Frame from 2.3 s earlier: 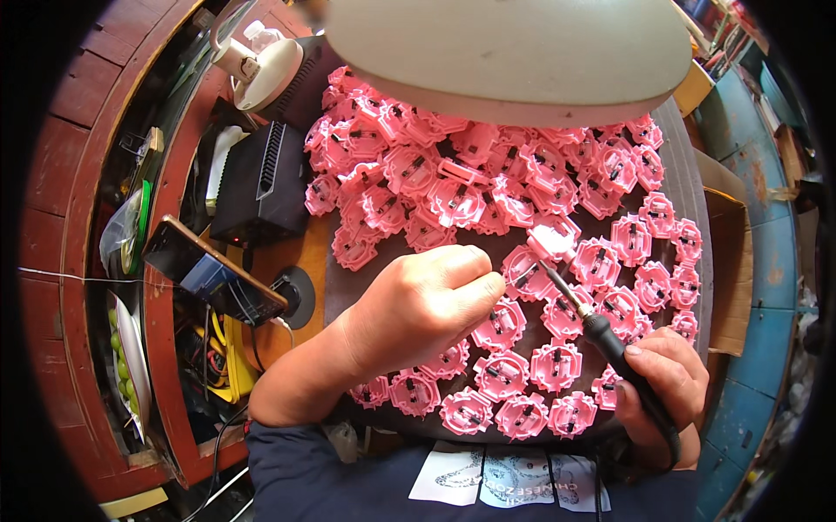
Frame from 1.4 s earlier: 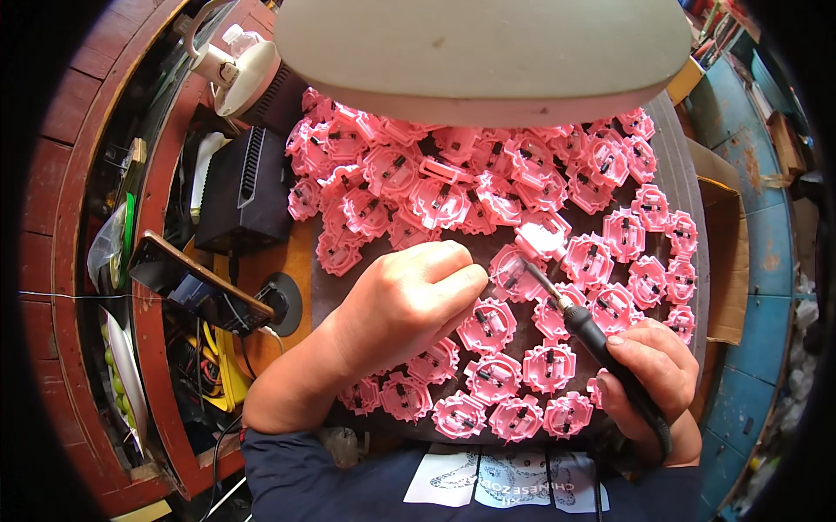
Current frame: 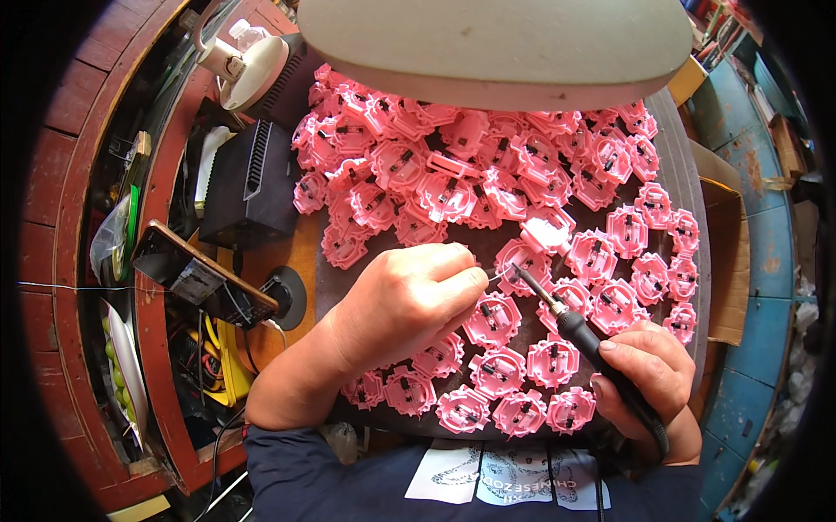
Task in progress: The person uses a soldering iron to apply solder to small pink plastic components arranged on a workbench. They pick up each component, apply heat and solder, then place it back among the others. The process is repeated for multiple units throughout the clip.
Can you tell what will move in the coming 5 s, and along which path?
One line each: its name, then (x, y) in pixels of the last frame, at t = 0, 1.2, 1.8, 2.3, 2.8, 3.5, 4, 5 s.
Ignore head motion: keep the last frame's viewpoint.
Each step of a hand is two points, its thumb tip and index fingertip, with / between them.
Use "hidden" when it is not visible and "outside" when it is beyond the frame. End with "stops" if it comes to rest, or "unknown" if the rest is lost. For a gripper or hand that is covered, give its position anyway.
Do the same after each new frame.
black soldering iron: (587, 342) (600, 343) (618, 348) (639, 364) (630, 368) (628, 369) (626, 367) (635, 368)
thin solder wire: hidden (518, 273) (498, 270) (553, 305) stops
right hand: (591, 372)/(602, 346) (606, 374)/(618, 347) (619, 378)/(638, 355) (644, 393)/(661, 372) (632, 392)/(648, 376) (630, 393)/(644, 377) (628, 394)/(643, 378) (636, 393)/(651, 376)

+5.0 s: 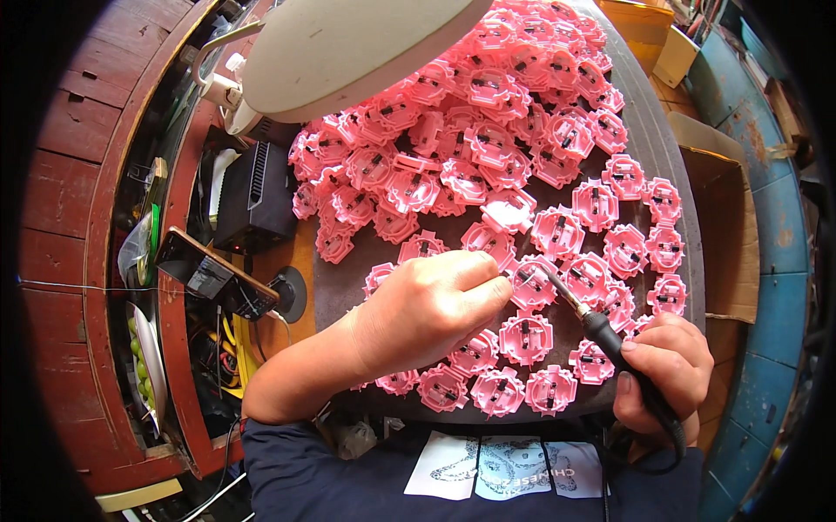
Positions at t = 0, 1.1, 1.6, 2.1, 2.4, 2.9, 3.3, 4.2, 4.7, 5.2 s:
black soldering iron: (610, 342) (614, 350) (610, 355) (603, 355) (603, 356) (649, 336) (650, 305) (637, 305) (635, 304) (639, 314)
thin solder wire: (521, 281) (533, 287) (523, 294) (523, 294) (524, 289) (441, 291) (556, 224) (555, 235) (554, 234) (554, 253)
left hand: (487, 303)/(496, 294) (498, 311)/(508, 300) (485, 317)/(494, 309) (488, 316)/(495, 308) (491, 315)/(498, 306) (430, 297)/(417, 285) (518, 255)/(533, 237) (524, 256)/(540, 244) (522, 253)/(537, 242) (520, 269)/(534, 262)
right hand: (617, 370)/(626, 349) (623, 378)/(630, 357) (619, 387)/(629, 362) (614, 383)/(619, 363) (614, 385)/(618, 364) (651, 369)/(667, 340) (647, 339)/(664, 307) (639, 333)/(653, 303) (638, 334)/(652, 305) (646, 341)/(658, 313)

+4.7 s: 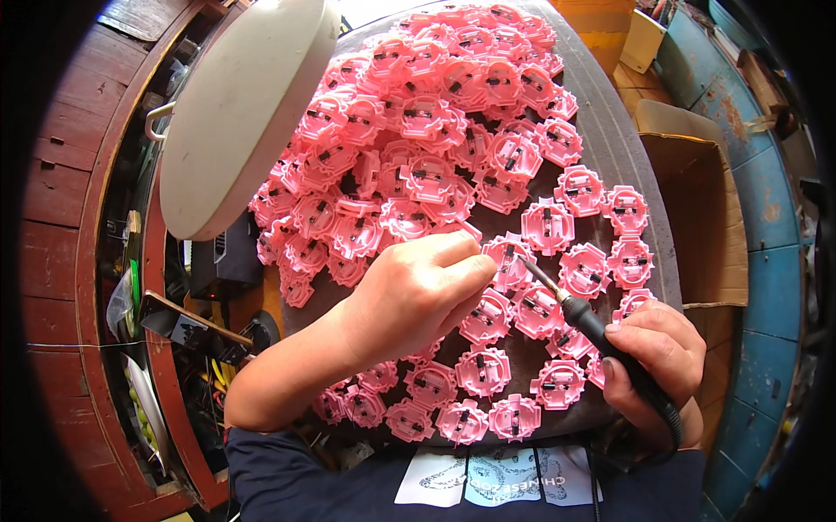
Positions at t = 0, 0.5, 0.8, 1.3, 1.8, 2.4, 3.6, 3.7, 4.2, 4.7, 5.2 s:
black soldering iron: (594, 331) (598, 342) (592, 342) (592, 343) (589, 341) (581, 338) (616, 358) (613, 362) (608, 366) (620, 375) (617, 379)
thin solder wire: (506, 262) (507, 283) (505, 280) (506, 278) (492, 274) (494, 273) (523, 302) (525, 305) (527, 302) (529, 311) (539, 309)
left hand: (474, 285)/(486, 274) (473, 302)/(484, 295) (473, 301)/(483, 293) (479, 299)/(484, 292) (469, 295)/(475, 289) (467, 294)/(475, 286) (486, 328)/(496, 318) (490, 330)/(502, 318) (492, 329)/(502, 317) (494, 338)/(507, 325) (508, 331)/(519, 321)
right hand: (601, 359)/(611, 333) (611, 366)/(617, 342) (606, 368)/(610, 344) (604, 370)/(609, 343) (596, 369)/(605, 341) (588, 367)/(598, 339) (621, 389)/(632, 363) (621, 394)/(633, 369) (616, 406)/(629, 376) (626, 410)/(640, 384) (624, 411)/(639, 388)

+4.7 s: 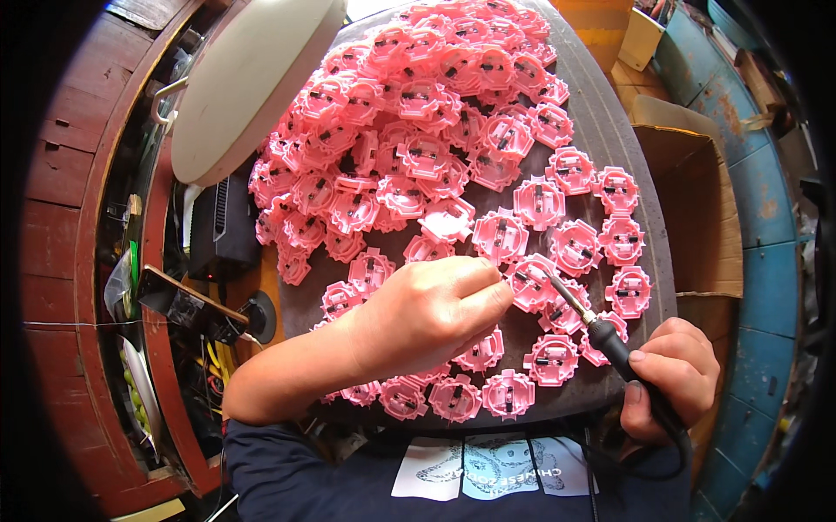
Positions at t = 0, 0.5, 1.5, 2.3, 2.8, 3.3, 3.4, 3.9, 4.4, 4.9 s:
black soldering iron: (614, 348) (611, 353) (608, 361) (605, 360) (634, 374) (630, 370) (628, 367) (631, 373) (620, 376) (619, 376)
thin solder wire: (522, 286) (532, 284) (527, 292) (528, 286) (544, 313) (560, 303) (561, 301) (549, 325) (548, 311) (547, 309)
left hand: (488, 314)/(501, 299) (501, 307)/(512, 295) (487, 322)/(502, 304) (492, 310)/(507, 296) (500, 337)/(518, 323) (522, 324)/(543, 309) (523, 322)/(544, 307) (507, 349)/(526, 336) (515, 335)/(513, 329) (503, 330)/(527, 317)
right hand: (621, 385)/(634, 357) (619, 387)/(633, 361) (616, 399)/(627, 371) (612, 394)/(623, 368) (637, 412)/(654, 382) (633, 406)/(648, 379) (631, 400)/(647, 375) (637, 411)/(652, 382) (624, 404)/(637, 383) unknown

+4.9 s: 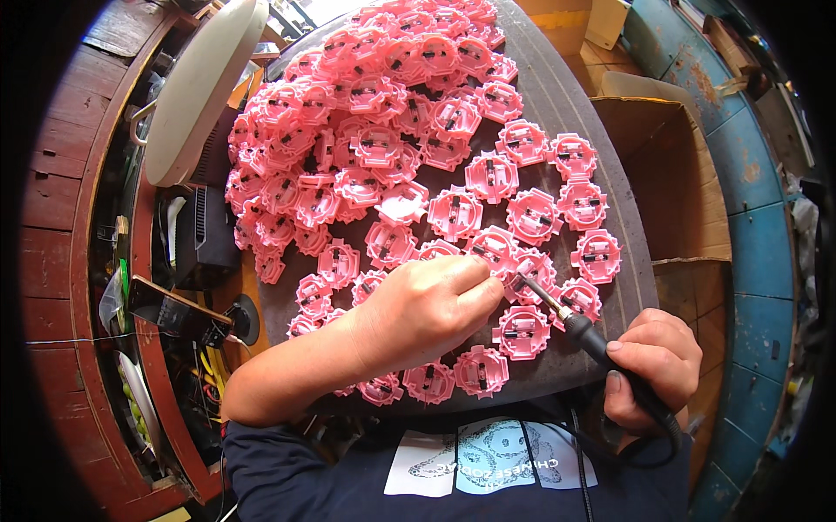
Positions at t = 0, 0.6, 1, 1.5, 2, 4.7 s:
black soldering iron: (593, 343) (593, 343) (593, 343) (612, 345) (607, 344) (683, 329)
left hand: (471, 308)/(491, 291) (487, 305)/(480, 297) (477, 303)/(490, 290) (491, 312)/(491, 305) (498, 306)/(493, 301) unknown

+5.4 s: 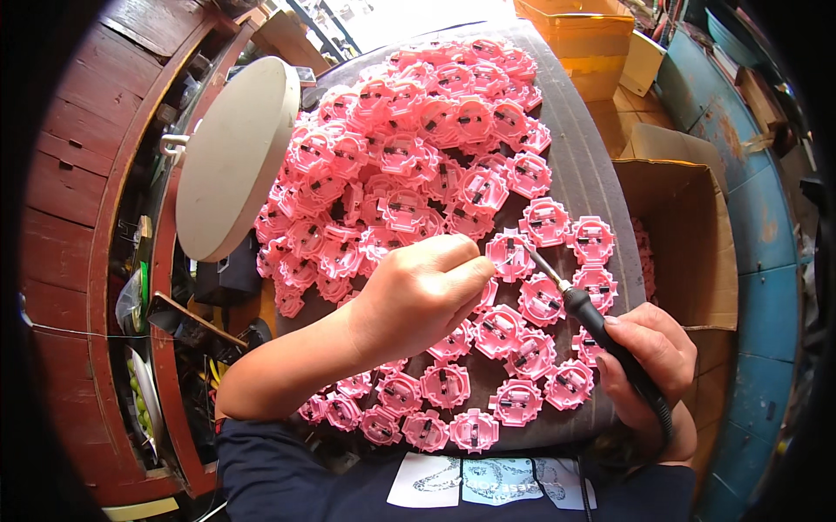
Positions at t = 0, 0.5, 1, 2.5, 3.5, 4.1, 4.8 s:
black soldering iron: (594, 322) (589, 314) (586, 316) (587, 331) (577, 326) (605, 310) (613, 289)
thin solder wire: (507, 261) (503, 255) (505, 256) (506, 270) (498, 267) (489, 249) (541, 218)
left hand: (476, 284)/(488, 271) (474, 278)/(483, 267) (473, 277)/(484, 266) (476, 290)/(487, 278) (469, 288)/(479, 274) (465, 257)/(470, 251) (515, 242)/(520, 230)
right hand: (594, 356)/(608, 324) (594, 347)/(603, 313) (591, 347)/(599, 313) (565, 377)/(602, 331) (582, 357)/(589, 325) (604, 347)/(619, 313) (609, 320)/(624, 284)

